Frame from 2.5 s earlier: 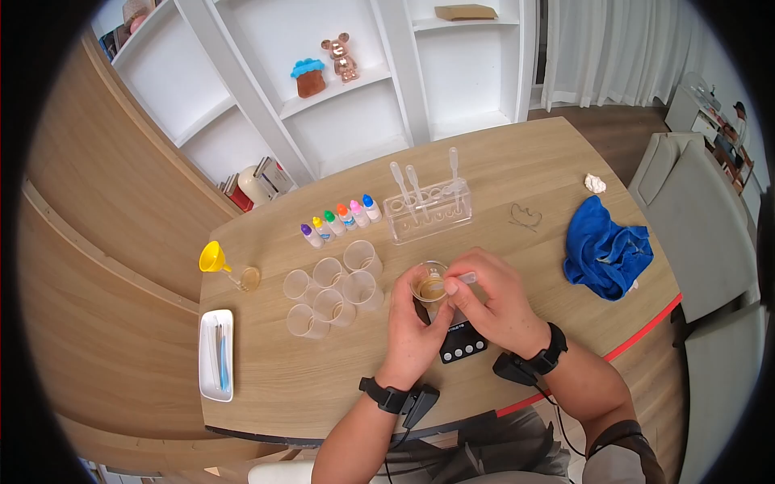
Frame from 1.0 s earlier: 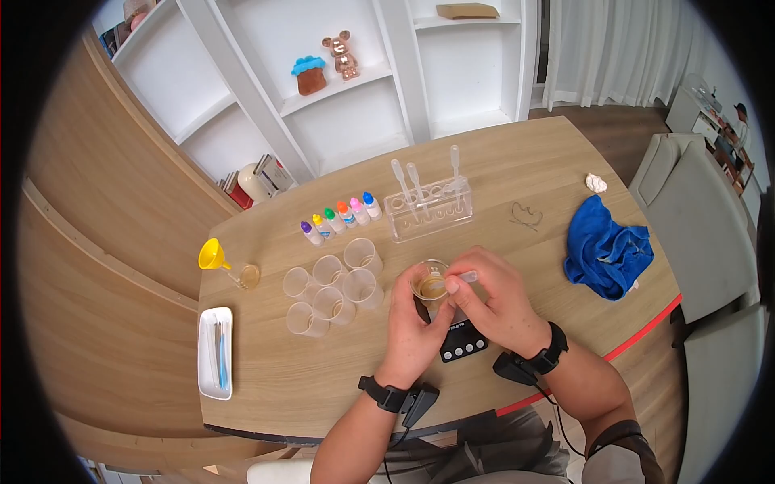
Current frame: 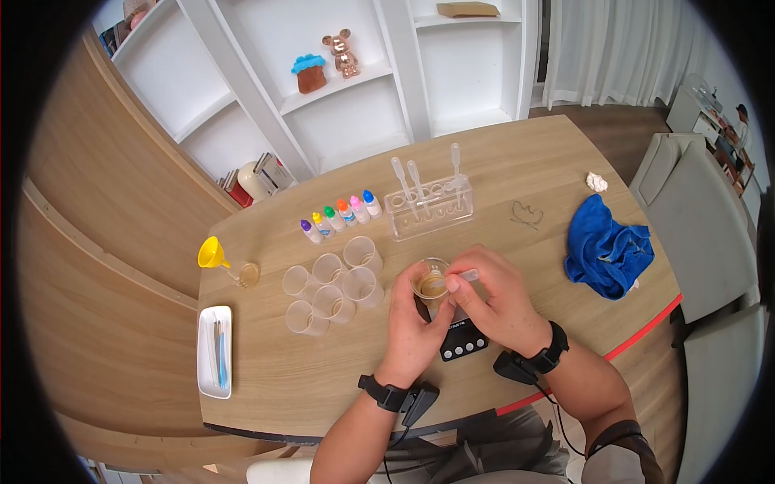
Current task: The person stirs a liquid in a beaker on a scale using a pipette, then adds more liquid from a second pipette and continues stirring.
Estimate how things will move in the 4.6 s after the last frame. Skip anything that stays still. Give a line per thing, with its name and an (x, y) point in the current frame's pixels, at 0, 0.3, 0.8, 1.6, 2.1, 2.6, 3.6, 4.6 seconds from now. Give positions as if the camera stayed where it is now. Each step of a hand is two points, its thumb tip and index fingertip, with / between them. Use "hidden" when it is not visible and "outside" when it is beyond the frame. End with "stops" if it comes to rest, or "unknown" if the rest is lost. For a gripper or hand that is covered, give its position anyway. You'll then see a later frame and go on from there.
left hand: (450, 299)/(422, 262) (451, 299)/(422, 263) (450, 298)/(421, 262) (451, 299)/(422, 262) (450, 299)/(422, 263) (451, 300)/(425, 265) (449, 302)/(425, 264) (455, 305)/(437, 266)

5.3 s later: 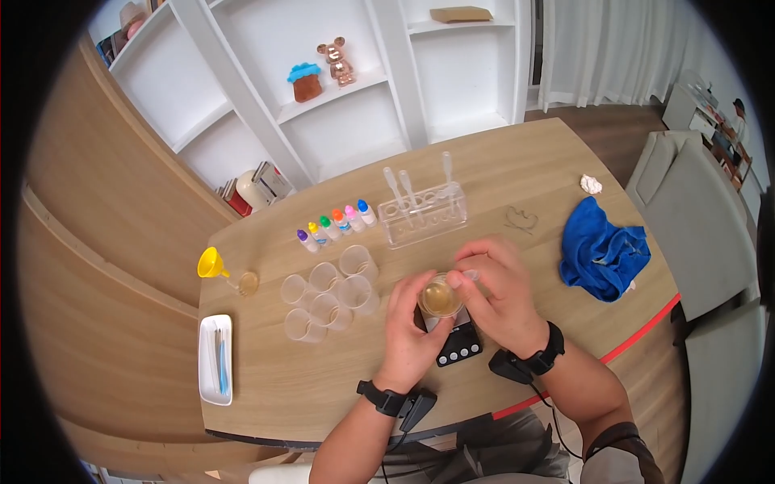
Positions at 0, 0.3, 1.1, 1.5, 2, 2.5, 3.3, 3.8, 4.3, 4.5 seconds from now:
small clear beaker: (440, 298) (436, 297) (432, 295) (431, 295) (426, 293) (423, 290) (428, 294) stops
left hand: (449, 314)/(434, 274) (447, 313)/(430, 271) (456, 313)/(424, 270) (448, 314)/(413, 269) stops
right hand: (448, 280)/(456, 276) (444, 287)/(451, 283) (440, 289)/(446, 279) (448, 278)/(452, 258) (451, 281)/(458, 266) (449, 284)/(461, 273) stops

